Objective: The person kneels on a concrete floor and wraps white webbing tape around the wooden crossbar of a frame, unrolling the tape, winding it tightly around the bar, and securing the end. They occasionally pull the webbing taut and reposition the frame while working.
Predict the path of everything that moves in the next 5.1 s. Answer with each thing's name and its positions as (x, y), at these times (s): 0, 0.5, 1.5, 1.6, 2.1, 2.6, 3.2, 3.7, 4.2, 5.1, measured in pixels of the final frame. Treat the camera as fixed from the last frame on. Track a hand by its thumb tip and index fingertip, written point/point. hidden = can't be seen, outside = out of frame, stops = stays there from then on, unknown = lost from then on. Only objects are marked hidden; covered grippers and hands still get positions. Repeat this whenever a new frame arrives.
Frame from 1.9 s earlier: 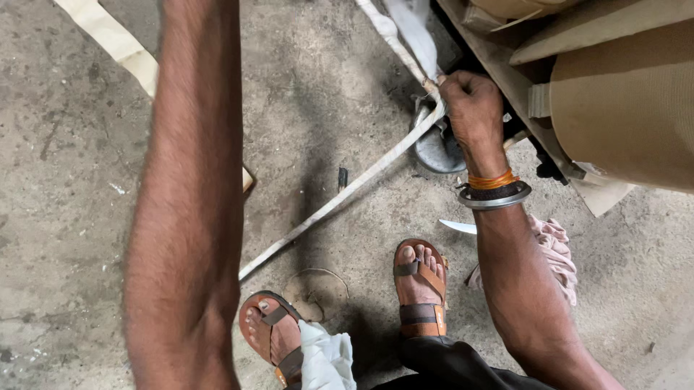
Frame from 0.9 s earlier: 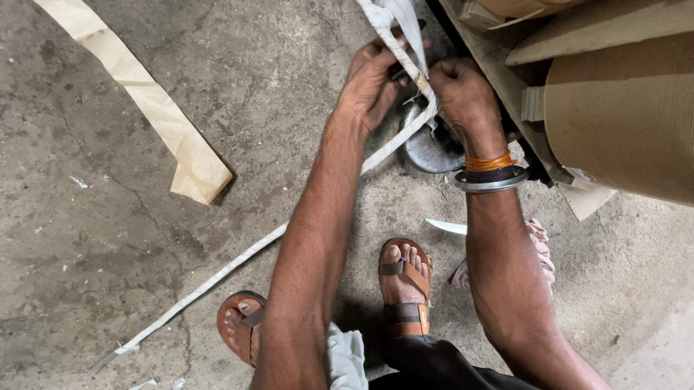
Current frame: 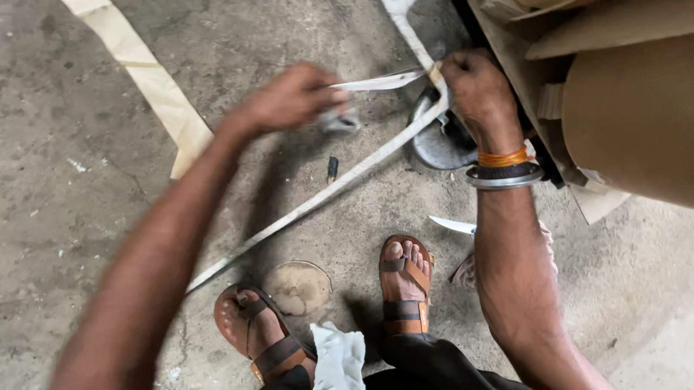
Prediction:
white webbing tape strip: (358, 86) (292, 90) (291, 91) (284, 86) (445, 57) (428, 26) (399, 55) (398, 69) (420, 169) (436, 139)
tape-wrapped branched frame: (401, 140) (402, 140) (403, 138) (403, 138) (395, 144) (401, 139) (404, 138) (411, 133) (388, 155) (400, 141)
left hand: (338, 94)/(331, 114) (188, 32)/outside (395, 70)/(391, 80) (392, 75)/(386, 87) (448, 28)/(446, 55) unknown
right hand: (446, 65)/(446, 69) (442, 62)/(438, 69) (439, 62)/(438, 68) (445, 65)/(446, 66) (447, 67)/(446, 72) (440, 52)/(429, 64) (437, 59)/(423, 78) (446, 52)/(436, 64) (429, 110)/(440, 92) (472, 79)/(475, 94)

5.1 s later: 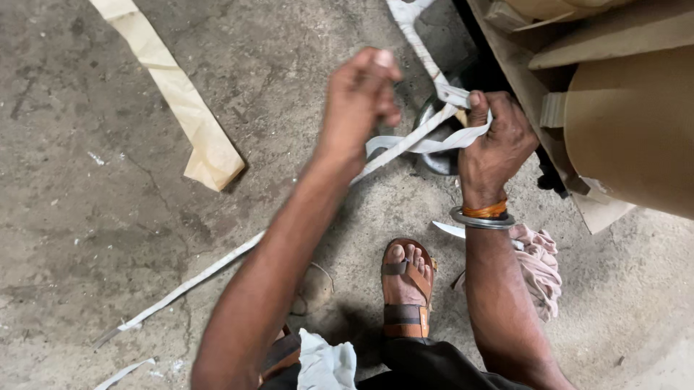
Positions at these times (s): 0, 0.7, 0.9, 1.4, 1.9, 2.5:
white webbing tape strip: (439, 144) (422, 163) (431, 153) (436, 151) (439, 153) (449, 144)
left hand: (389, 73)/(397, 92) (296, 380)/(300, 352) (331, 371)/(337, 345) (365, 242)/(377, 229) (404, 214)/(408, 204) (461, 89)/(456, 82)
right hand: (475, 87)/(478, 102) (478, 93)/(481, 107) (479, 95)/(480, 107) stops

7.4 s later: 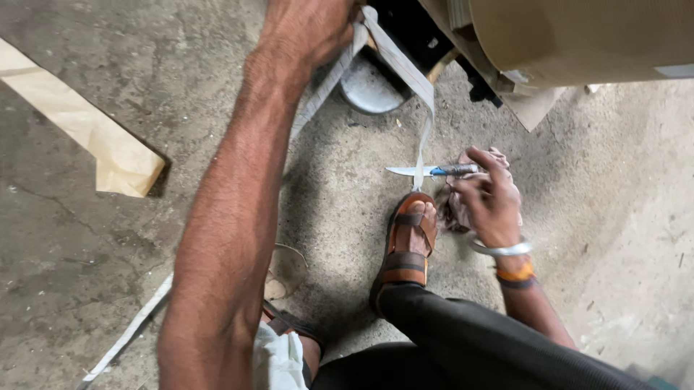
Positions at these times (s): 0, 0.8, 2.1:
white webbing tape strip: (421, 89) (428, 30) hidden
tape-wrapped branched frame: (323, 92) (329, 84) (342, 74)
left hand: (340, 13)/(342, 4) outside outside/(346, 4)
right hand: (463, 187)/(474, 158) (380, 62)/(378, 7) (371, 18)/(382, 2)

